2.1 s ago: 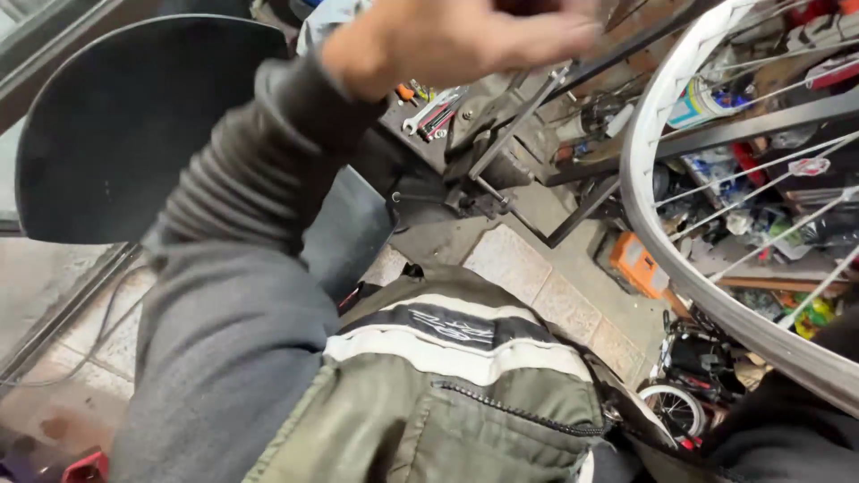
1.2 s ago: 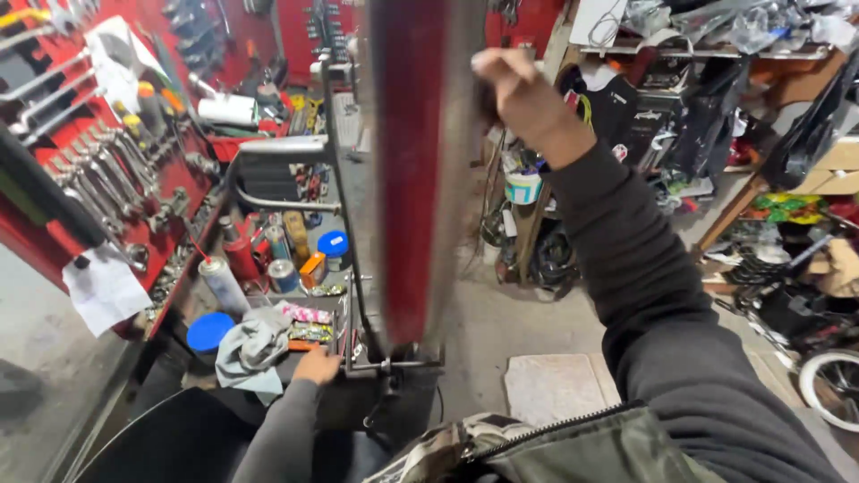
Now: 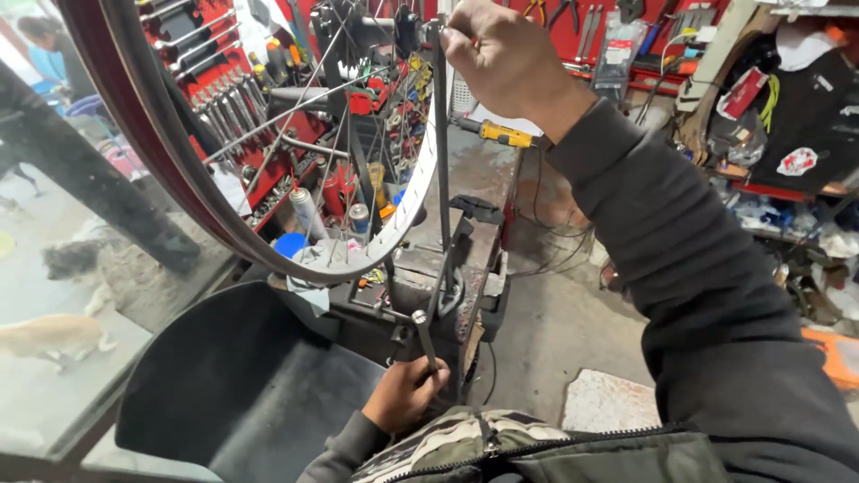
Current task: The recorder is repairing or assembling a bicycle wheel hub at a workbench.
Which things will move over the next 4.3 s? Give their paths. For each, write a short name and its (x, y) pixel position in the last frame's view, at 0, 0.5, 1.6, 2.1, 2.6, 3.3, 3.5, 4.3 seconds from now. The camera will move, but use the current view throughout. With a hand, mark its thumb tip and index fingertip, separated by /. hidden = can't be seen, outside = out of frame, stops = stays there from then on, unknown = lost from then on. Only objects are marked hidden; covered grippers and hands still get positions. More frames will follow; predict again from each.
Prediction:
bicycle wheel with red rim tape: (262, 121) (311, 105) (360, 154) (469, 147) (512, 134) (421, 121) (415, 117) (367, 96)
silver wrench: (427, 345) (383, 344) (418, 341) (332, 320) (381, 282) (360, 306) stops
left hand: (443, 376)/(442, 374) (407, 358)/(411, 357) (410, 367)/(404, 371) (342, 335)/(344, 339) (373, 308)/(373, 295) (318, 54)/(327, 58) (314, 52)/(331, 59) (293, 323)/(281, 247)
right hand: (453, 27)/(454, 39) (442, 24)/(459, 39) (467, 54)/(480, 53) (476, 95)/(474, 93) (529, 21)/(532, 4) outside outside outside

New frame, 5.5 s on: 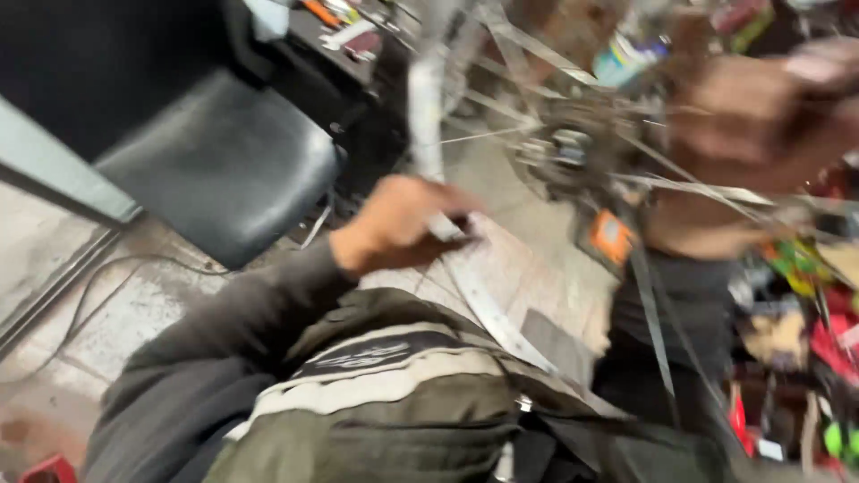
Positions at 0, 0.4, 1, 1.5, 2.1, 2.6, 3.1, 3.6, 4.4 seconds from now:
bicycle wheel with red rim tape: (591, 154) (546, 172) (377, 139) (271, 147) (247, 62) (257, 74) (269, 62) (277, 54) (274, 51)
left hand: (476, 242)/(483, 213) (456, 245)/(429, 202) (336, 285)/(261, 289) (259, 314)/(246, 308) (206, 335)/(190, 334) (254, 362)/(242, 366) (229, 375)/(219, 380) (237, 405)/(238, 411) (220, 389)/(224, 387)
right hand: (768, 66)/(677, 48) (702, 140)/(620, 143) (643, 258)/(592, 167) (303, 135)/(289, 75) outside outside outside outside outside

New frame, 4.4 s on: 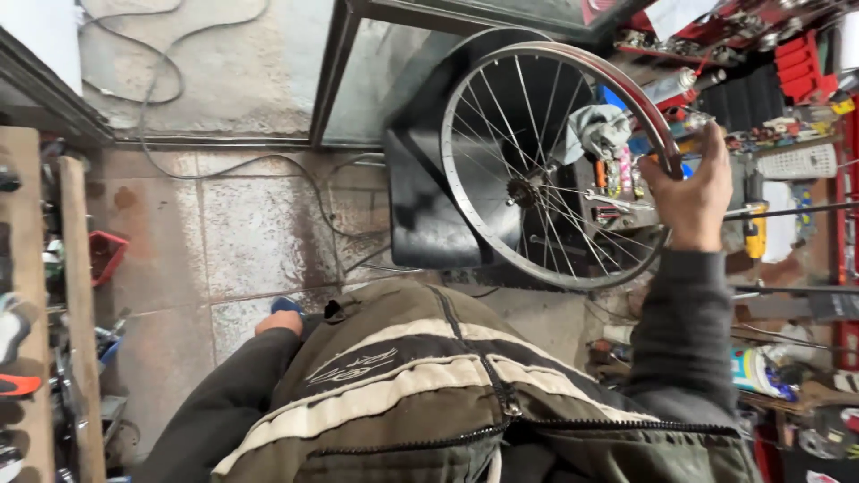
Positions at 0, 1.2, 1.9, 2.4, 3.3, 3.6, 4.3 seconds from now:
black smartphone: hidden (391, 169) (332, 152) (191, 64) outside outside outside
left hand: (291, 319)/(291, 319) (329, 215)/(351, 217) (288, 216)/(315, 207) (160, 165)/(204, 170) outside outside outside
right hand: (648, 157)/(715, 119) (537, 176)/(506, 154) (386, 127)/(295, 123) (236, 14)/(138, 42) outside outside outside

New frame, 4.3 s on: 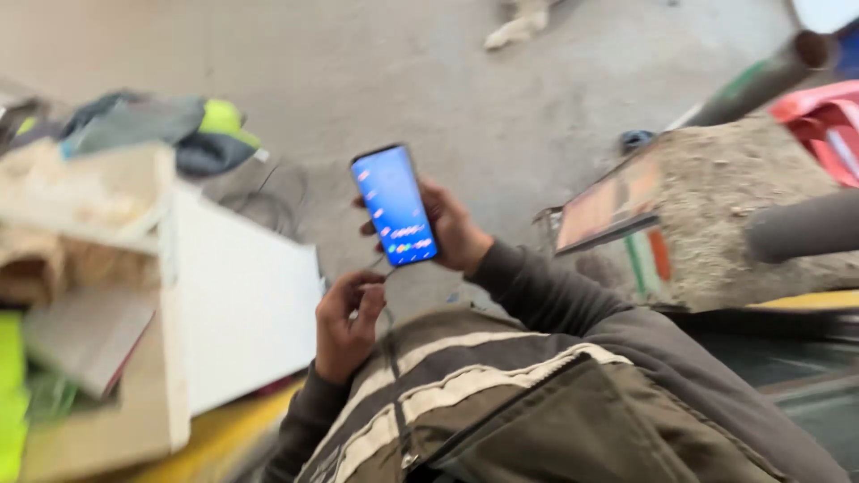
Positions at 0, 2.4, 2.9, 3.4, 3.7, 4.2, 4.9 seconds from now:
right hand: (424, 174)/(369, 183) outside outside outside outside outside outside

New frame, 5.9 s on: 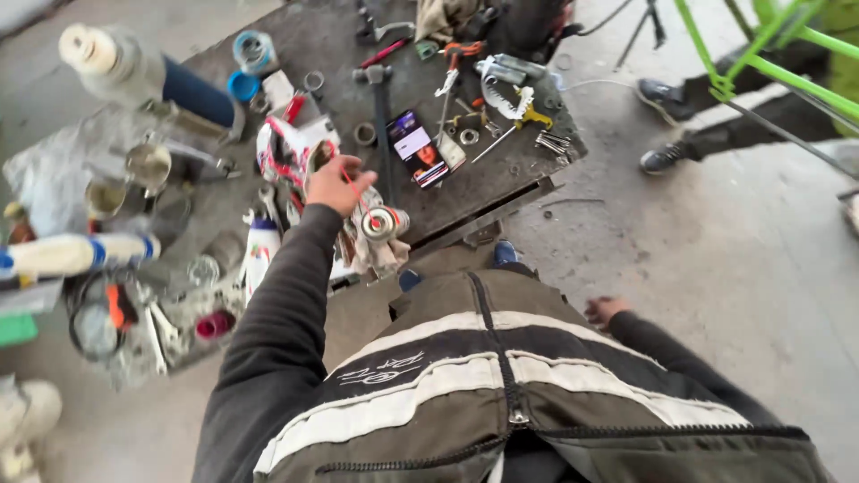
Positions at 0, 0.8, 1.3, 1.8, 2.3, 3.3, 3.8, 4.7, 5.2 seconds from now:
ball-peen hammer with dark handle: (381, 123) (264, 77) (264, 314) (320, 276) (377, 238) (418, 335) (408, 419) (232, 444) (238, 356)
left hand: (368, 175)/(356, 165) (287, 160)/(290, 139) (287, 273)/(286, 281) unknown
right hand: (587, 296)/(586, 307) (561, 276)/(564, 278) (577, 221)/(578, 227) outside outside (541, 289)/(530, 258) (500, 363)/(484, 335) outside (156, 407)/(156, 400)

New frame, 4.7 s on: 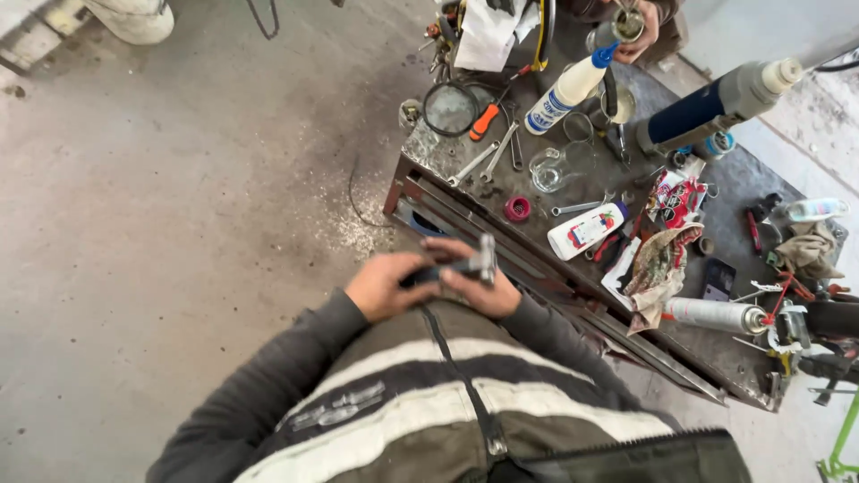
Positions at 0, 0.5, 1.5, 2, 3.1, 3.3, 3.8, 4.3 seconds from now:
ball-peen hammer with dark handle: (447, 270) (519, 209) (491, 344) (444, 426) outside outside outside outside
black and orange screwdriver: hidden hidden (423, 13) (441, 331) outside outside outside (729, 335)
left hand: (431, 290)/(429, 266) (410, 80)/(410, 40) outside (444, 334)/(450, 325) outside outside outside (730, 349)/(714, 339)
right hand: (443, 281)/(430, 248) (524, 209)/(516, 204) (484, 323)/(484, 315) (430, 421)/(455, 415) outside outside outside outside

